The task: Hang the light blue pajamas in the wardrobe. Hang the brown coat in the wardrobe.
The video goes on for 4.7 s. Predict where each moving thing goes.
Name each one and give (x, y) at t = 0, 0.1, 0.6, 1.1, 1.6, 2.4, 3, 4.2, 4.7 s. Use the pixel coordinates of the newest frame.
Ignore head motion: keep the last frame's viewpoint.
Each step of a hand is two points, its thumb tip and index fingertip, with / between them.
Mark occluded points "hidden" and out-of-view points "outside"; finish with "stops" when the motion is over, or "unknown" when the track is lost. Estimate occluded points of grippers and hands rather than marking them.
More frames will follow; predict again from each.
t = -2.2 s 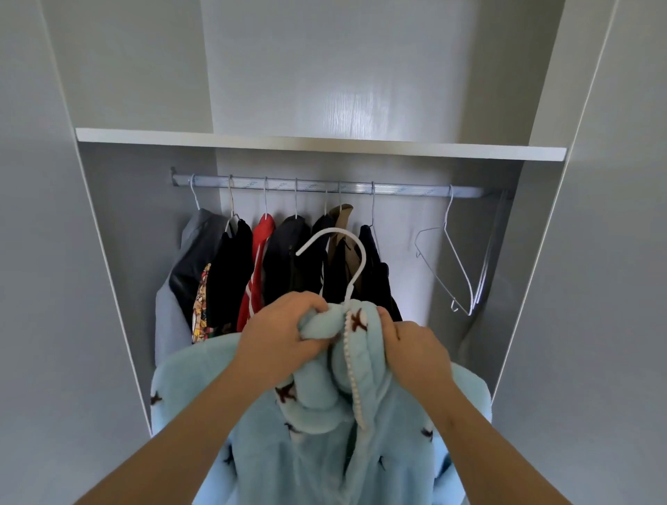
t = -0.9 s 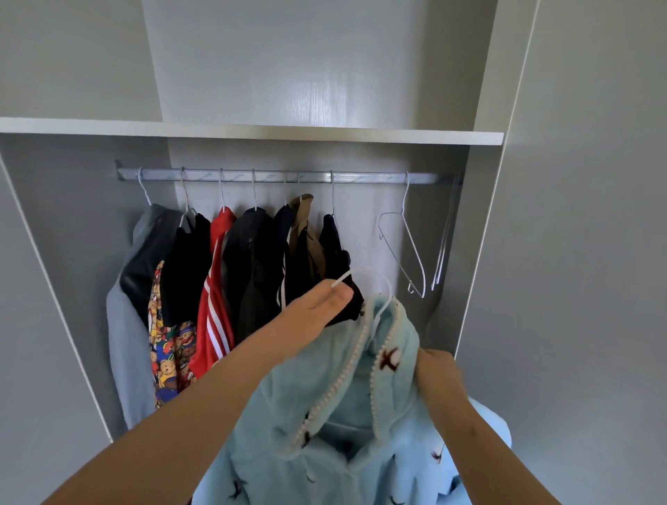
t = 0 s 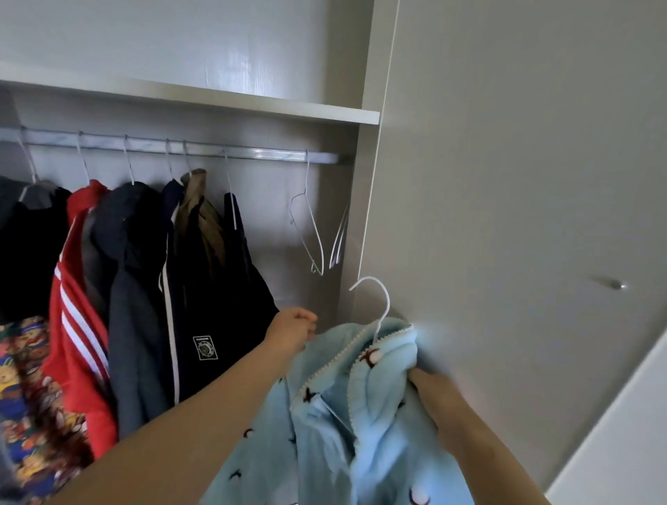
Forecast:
light blue pajamas on a hanger: (349, 427) (356, 422) (323, 365) (303, 360) (276, 351) (255, 237) (249, 237) (256, 287) (256, 287)
left hand: (309, 324)/(317, 318) (311, 324)/(320, 318) (280, 298)/(289, 284) (214, 331)/(213, 327) (210, 340)/(224, 345) (225, 213)/(227, 201) (224, 210)/(230, 201) (275, 398)/(283, 394) outside
right hand: (400, 371)/(393, 380) (401, 368)/(395, 374) (366, 337)/(356, 346) (350, 330)/(345, 341) (298, 335)/(293, 343) (264, 202)/(257, 202) (255, 204)/(250, 209) (304, 430)/(299, 432) outside

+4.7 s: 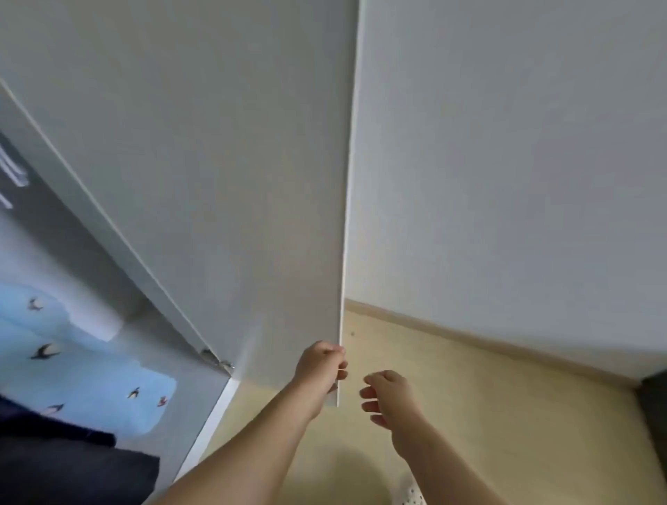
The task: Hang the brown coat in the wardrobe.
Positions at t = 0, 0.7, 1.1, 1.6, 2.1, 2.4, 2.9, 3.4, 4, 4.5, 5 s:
left hand: (338, 350)/(346, 352) outside outside outside outside outside outside outside outside outside outside
right hand: (366, 381)/(362, 384) outside outside outside outside outside outside outside outside outside outside

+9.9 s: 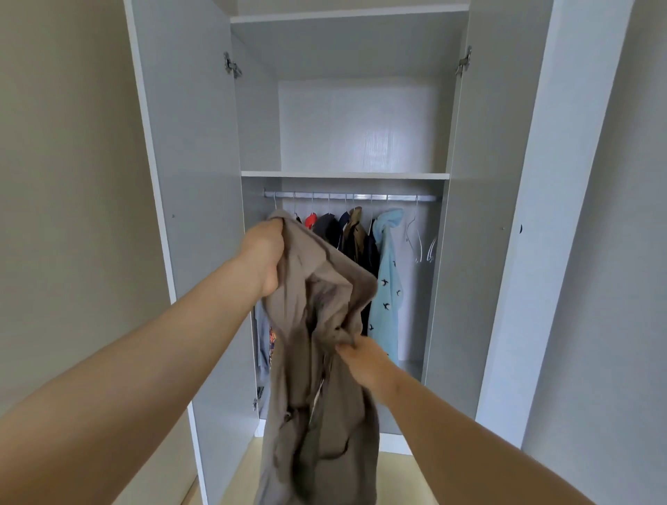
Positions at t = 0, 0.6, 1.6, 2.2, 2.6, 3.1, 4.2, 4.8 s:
brown coat: (318, 359) (372, 385) (378, 328) (355, 267) (367, 248) (363, 246) (351, 280) (327, 288)
white wire hanger: (414, 234) (414, 234) (414, 234) (414, 234) (412, 229) (406, 226) (402, 269) (383, 265)
left hand: (280, 220)/(295, 228) (317, 324)/(312, 330) (366, 254)/(372, 261) (359, 227)/(363, 231) (370, 218)/(375, 218) (366, 220)/(369, 221) (359, 239)/(360, 246) (332, 239)/(331, 245)
right hand: (336, 338)/(334, 341) (410, 274)/(401, 280) (404, 287)/(400, 285) (391, 250)/(388, 253) (411, 234)/(415, 230) (407, 225)/(406, 229) (403, 266)/(405, 268) (395, 251)/(392, 258)

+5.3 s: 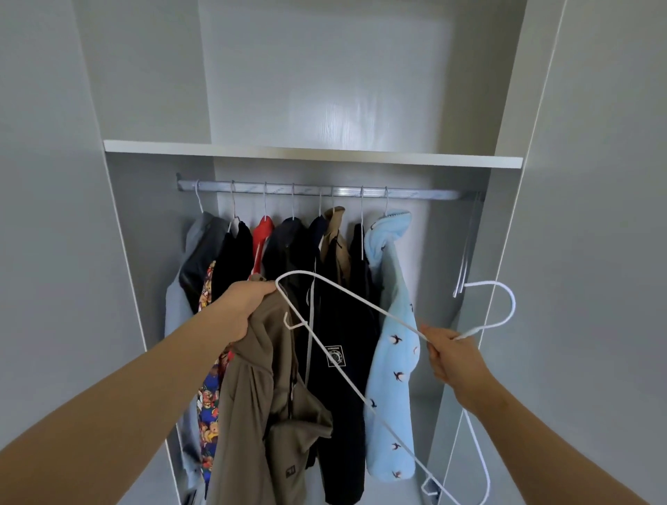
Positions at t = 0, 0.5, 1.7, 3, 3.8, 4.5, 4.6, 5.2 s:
brown coat: (266, 401) (288, 407) (282, 363) (249, 384) (308, 386) (309, 390) (314, 397) (322, 397)
white wire hanger: (412, 364) (361, 374) (368, 253) (270, 299) (316, 280) (336, 301) (342, 306) (338, 293)
left hand: (279, 285)/(281, 295) (339, 308)/(346, 316) (328, 213)/(321, 210) (227, 271)/(198, 262) (285, 272)/(262, 283) (306, 246)/(289, 235) (309, 257)/(303, 241) (300, 259)/(297, 284)
right hand: (419, 326)/(438, 352) (362, 327)/(371, 352) (338, 373)/(343, 355) (382, 299)/(380, 307) (365, 268)/(358, 268) (359, 288)/(384, 317) (366, 290)/(380, 324) (421, 290)/(432, 290)

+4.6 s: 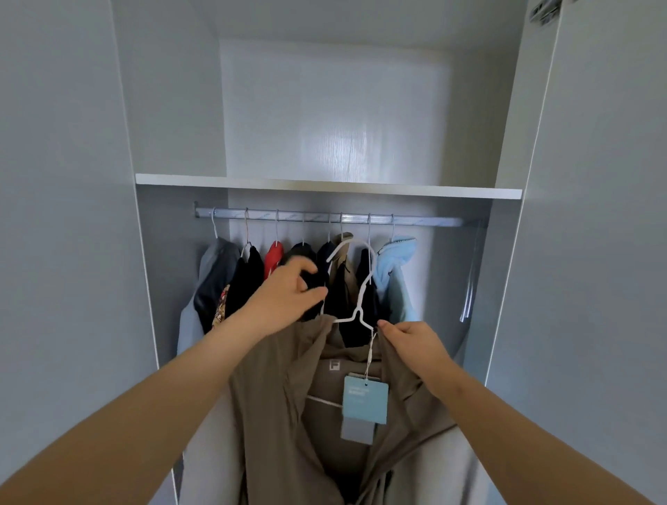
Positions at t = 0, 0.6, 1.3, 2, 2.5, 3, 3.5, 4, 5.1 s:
brown coat: (328, 422) (336, 423) (309, 415) (335, 418) (341, 427) (368, 443) (478, 480) outside (441, 294)
white wire hanger: (354, 331) (350, 319) (334, 308) (353, 331) (352, 334) (388, 349) (500, 387) (561, 407) (432, 237)
left hand: (325, 284)/(319, 269) (316, 286)/(313, 309) (301, 277)/(292, 301) (326, 298)/(316, 316) (321, 295)/(315, 312) (366, 324)/(369, 344) (426, 331)/(434, 336) (445, 350)/(462, 353) (403, 245)/(408, 245)
right hand: (378, 316)/(392, 349) (431, 317)/(441, 317) (409, 312)/(399, 297) (376, 310)/(367, 304) (379, 311)/(383, 350) (406, 335)/(408, 358) (530, 385)/(520, 399) (585, 419)/(580, 429) (439, 248)/(430, 247)

